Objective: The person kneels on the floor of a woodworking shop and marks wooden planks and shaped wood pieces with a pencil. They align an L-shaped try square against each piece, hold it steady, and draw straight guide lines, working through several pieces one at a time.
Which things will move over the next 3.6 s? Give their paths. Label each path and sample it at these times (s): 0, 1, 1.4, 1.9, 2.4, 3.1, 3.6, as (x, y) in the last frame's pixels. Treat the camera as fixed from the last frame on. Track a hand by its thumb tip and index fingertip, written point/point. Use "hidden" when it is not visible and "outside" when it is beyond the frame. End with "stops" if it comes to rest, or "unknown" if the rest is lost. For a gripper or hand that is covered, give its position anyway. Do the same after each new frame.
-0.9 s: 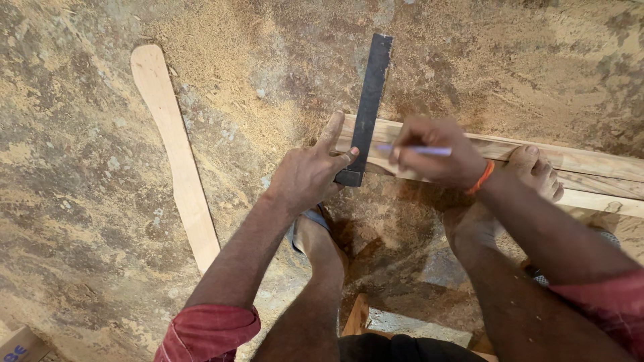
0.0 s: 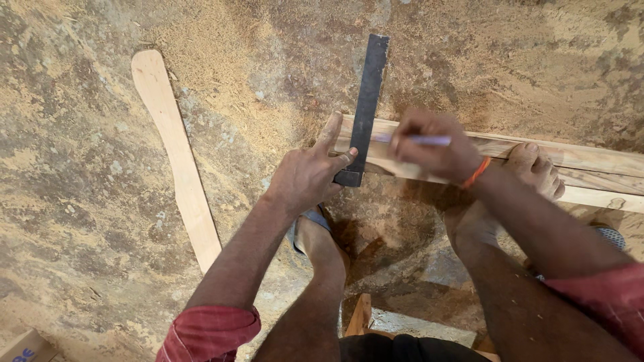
dark metal try square: (367, 109) (365, 110) (364, 110) (230, 142) (259, 145) (244, 151) (221, 163)
light purple pencil: (411, 140) (426, 113) (435, 137) (445, 136) (529, 92) outside (527, 97)
left hand: (335, 192)/(355, 156) (339, 191)/(358, 152) (345, 188)/(353, 159) (267, 201)/(253, 188) (292, 204)/(279, 192) (284, 203)/(270, 191) (265, 204)/(250, 194)
right hand: (392, 141)/(394, 146) (407, 103)/(406, 107) (414, 150)/(419, 131) (419, 156)/(430, 127) (496, 106)/(500, 91) (625, 78)/(616, 68) (502, 140)/(501, 94)

